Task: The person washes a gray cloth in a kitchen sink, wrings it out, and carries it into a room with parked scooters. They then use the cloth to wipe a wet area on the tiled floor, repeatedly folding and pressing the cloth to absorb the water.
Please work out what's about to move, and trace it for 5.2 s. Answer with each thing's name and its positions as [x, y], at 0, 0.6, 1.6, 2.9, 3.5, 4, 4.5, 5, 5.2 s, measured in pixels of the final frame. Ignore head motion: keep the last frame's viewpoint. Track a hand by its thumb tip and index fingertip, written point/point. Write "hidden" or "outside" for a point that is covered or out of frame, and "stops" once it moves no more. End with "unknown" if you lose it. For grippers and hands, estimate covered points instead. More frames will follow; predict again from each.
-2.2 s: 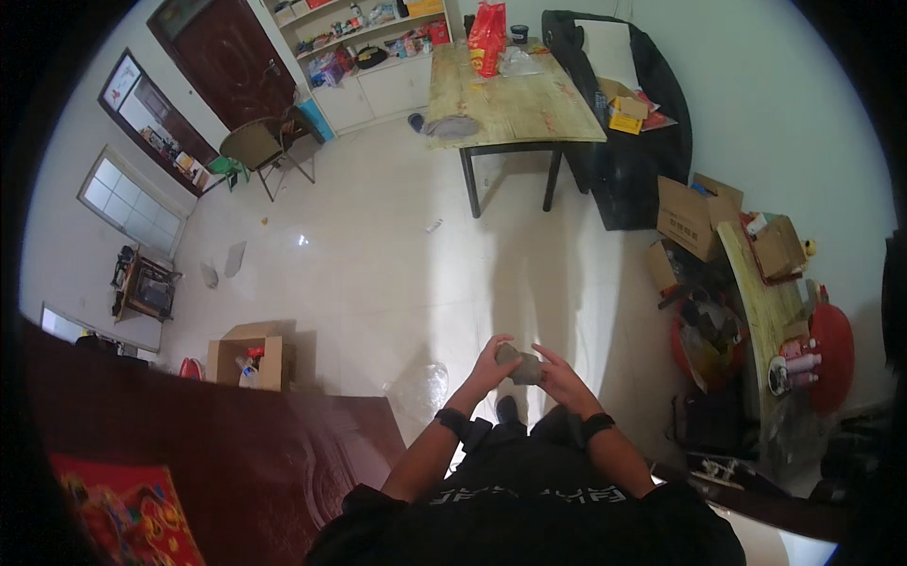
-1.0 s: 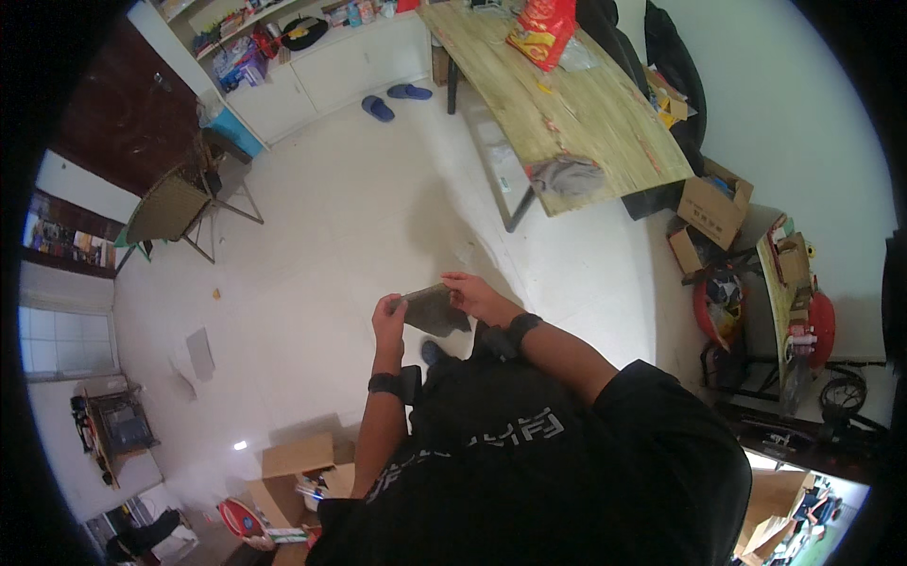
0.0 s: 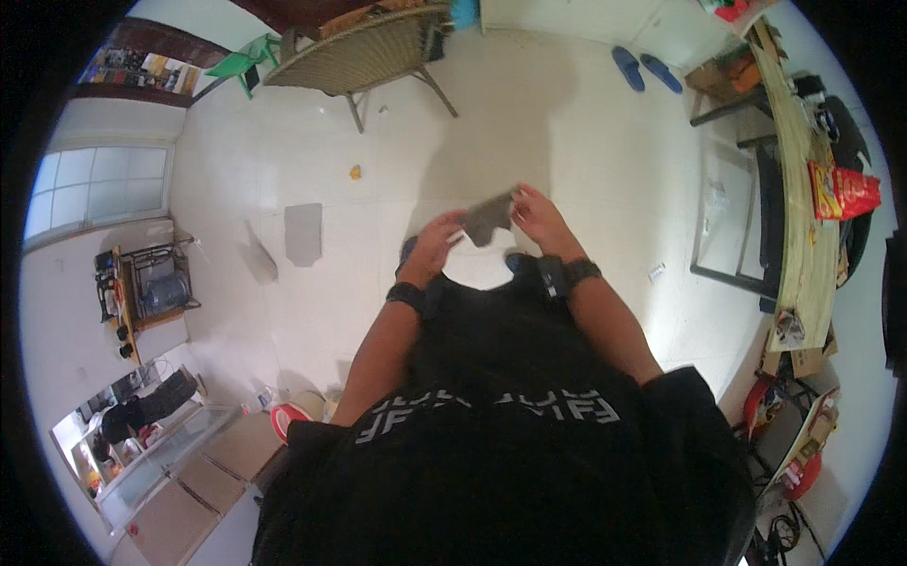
gray cloth: [488, 216] [415, 257] [311, 362] [290, 285] [291, 219] [284, 313] [260, 363] [185, 394] [170, 399]
left hand: [459, 223]/[464, 211] [393, 230]/[405, 228] [326, 332]/[343, 333] [293, 248]/[310, 238] [291, 217]/[307, 212] [290, 289]/[305, 292] [257, 339]/[273, 342] [189, 383]/[200, 390] [172, 391]/[181, 395]
right hand: [518, 193]/[518, 181] [445, 260]/[453, 248] [324, 409]/[343, 378] [284, 340]/[304, 306] [294, 256]/[304, 240] [275, 343]/[282, 334] [259, 384]/[262, 380] [175, 404]/[180, 403] [167, 411]/[172, 409]

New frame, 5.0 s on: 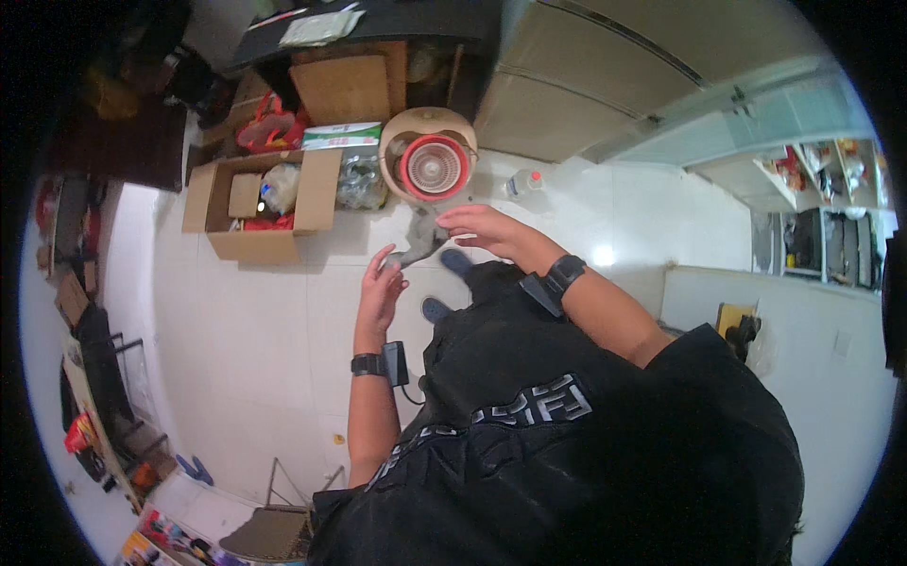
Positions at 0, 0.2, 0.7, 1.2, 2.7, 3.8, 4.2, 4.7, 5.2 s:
gray cloth: [421, 238] [504, 211] [671, 162] [738, 187] [805, 244] [837, 258] [837, 261] stops
left hand: [399, 263]/[395, 244] [470, 236]/[471, 220] [668, 163]/[665, 164] [739, 168]/[736, 175] [805, 241]/[803, 242] [837, 252]/[836, 253] [839, 259]/[839, 256] [841, 266]/[840, 266] [839, 266]/[838, 268]
right hand: [444, 220]/[438, 220] [519, 187]/[505, 189] [686, 166]/[672, 161] [742, 176]/[737, 178] [810, 250]/[807, 245] [841, 271]/[840, 270] [836, 271]/[834, 275] [830, 276]/[831, 279] [840, 266]/[837, 271]

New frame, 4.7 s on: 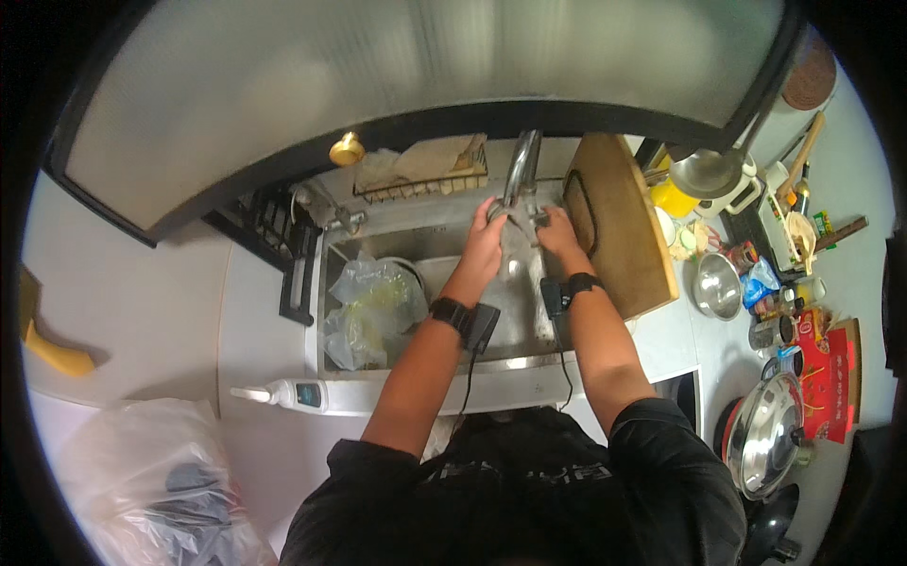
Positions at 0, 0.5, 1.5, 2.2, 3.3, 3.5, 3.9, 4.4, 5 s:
gray cloth: [520, 222] [513, 229] [510, 230] [496, 227] [503, 225] [500, 240] [502, 247] [513, 240] [507, 245]
left hand: [503, 216]/[496, 198] [501, 223]/[505, 207] [489, 209]/[494, 203] [498, 206]/[499, 196] [507, 223]/[497, 216] [507, 226]/[503, 221] [495, 224]/[498, 227] [493, 223]/[493, 218] [512, 230]/[505, 219]
right hand: [538, 231]/[544, 208] [504, 229]/[521, 211] [495, 234]/[508, 216] [490, 242]/[498, 195] [488, 257]/[495, 240] [498, 272]/[501, 235] [507, 248]/[506, 227] [513, 252]/[520, 217] [520, 231]/[527, 216]

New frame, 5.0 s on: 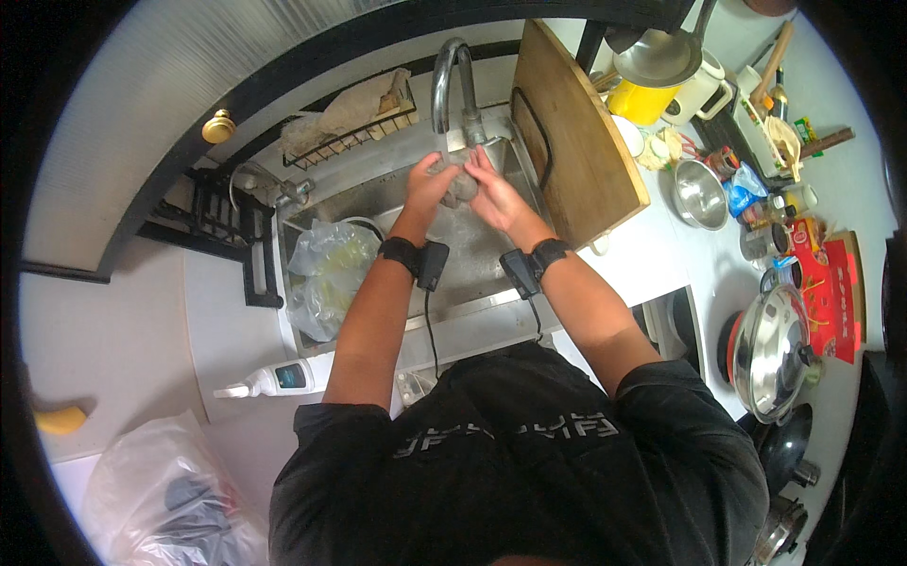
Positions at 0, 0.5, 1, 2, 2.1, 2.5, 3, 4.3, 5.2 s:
gray cloth: [456, 181] [460, 173] [450, 163] [447, 187] [443, 190] [451, 207] [456, 216] [453, 239] [461, 268]
left hand: [459, 165]/[451, 156] [466, 157]/[464, 153] [454, 154]/[451, 155] [429, 170]/[441, 167] [426, 170]/[438, 168] [451, 177]/[449, 180] [457, 212]/[455, 205] [441, 218]/[447, 205] [437, 249]/[442, 244]
right hand: [465, 163]/[473, 147] [440, 195]/[443, 150] [433, 192]/[439, 164] [484, 141]/[510, 127] [481, 133]/[508, 121] [471, 170]/[479, 163] [444, 252]/[442, 228] [442, 264]/[451, 248] [452, 287]/[452, 254]

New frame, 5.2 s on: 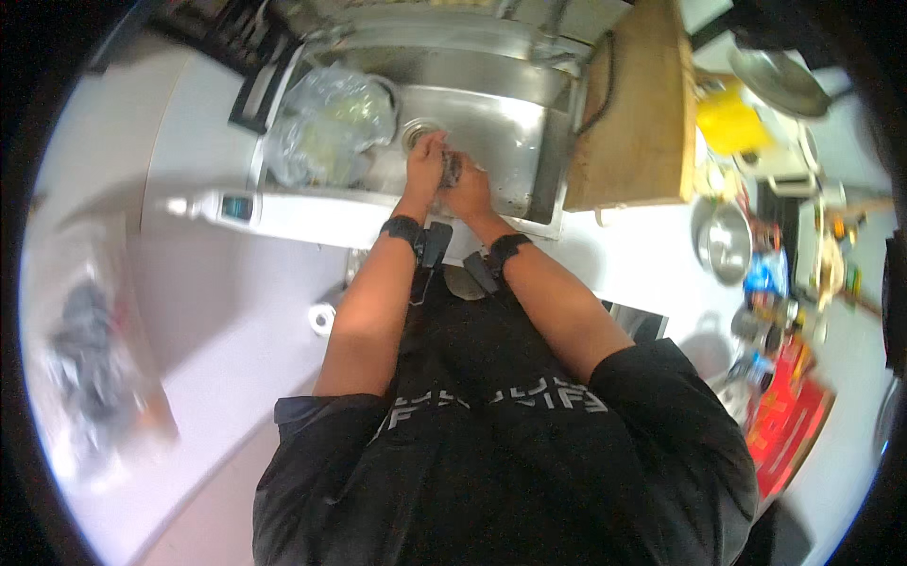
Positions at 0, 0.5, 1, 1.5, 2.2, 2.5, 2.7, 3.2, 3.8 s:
gray cloth: [449, 168] [399, 249] [381, 407] [394, 486] [384, 540] [372, 561] outside outside outside
left hand: [433, 138]/[442, 135] [388, 246]/[378, 234] [364, 419]/[373, 401] [397, 500]/[397, 492] [383, 557]/[380, 553] outside outside outside outside
right hand: [430, 183]/[447, 150] [401, 274]/[379, 228] [376, 417]/[365, 400] [383, 487]/[391, 485] [383, 534]/[392, 533] [367, 560]/[374, 559] outside outside outside

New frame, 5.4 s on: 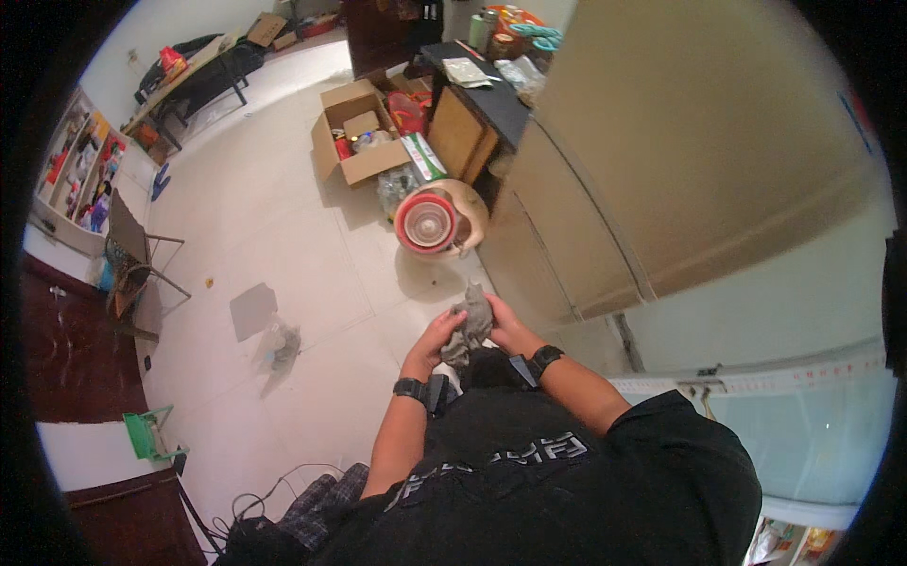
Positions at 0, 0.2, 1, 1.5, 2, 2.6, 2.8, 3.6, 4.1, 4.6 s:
gray cloth: [469, 325] [425, 293] [301, 210] [261, 98] [256, 80] [276, 42] [277, 25] [315, 1] [357, 4] outside
left hand: [465, 312]/[472, 310] [408, 292]/[414, 290] [251, 244]/[254, 255] [205, 130]/[207, 134] [215, 91]/[226, 86] [247, 55]/[257, 52] [252, 37]/[263, 33] [287, 9]/[295, 8] [342, 8]/[346, 10] outside
right hand: [479, 292]/[468, 293] [448, 262]/[445, 261] [343, 164]/[352, 163] [319, 65]/[321, 63] [303, 69]/[294, 68] [307, 20]/[304, 22] [291, 11]/[293, 13] outside outside outside

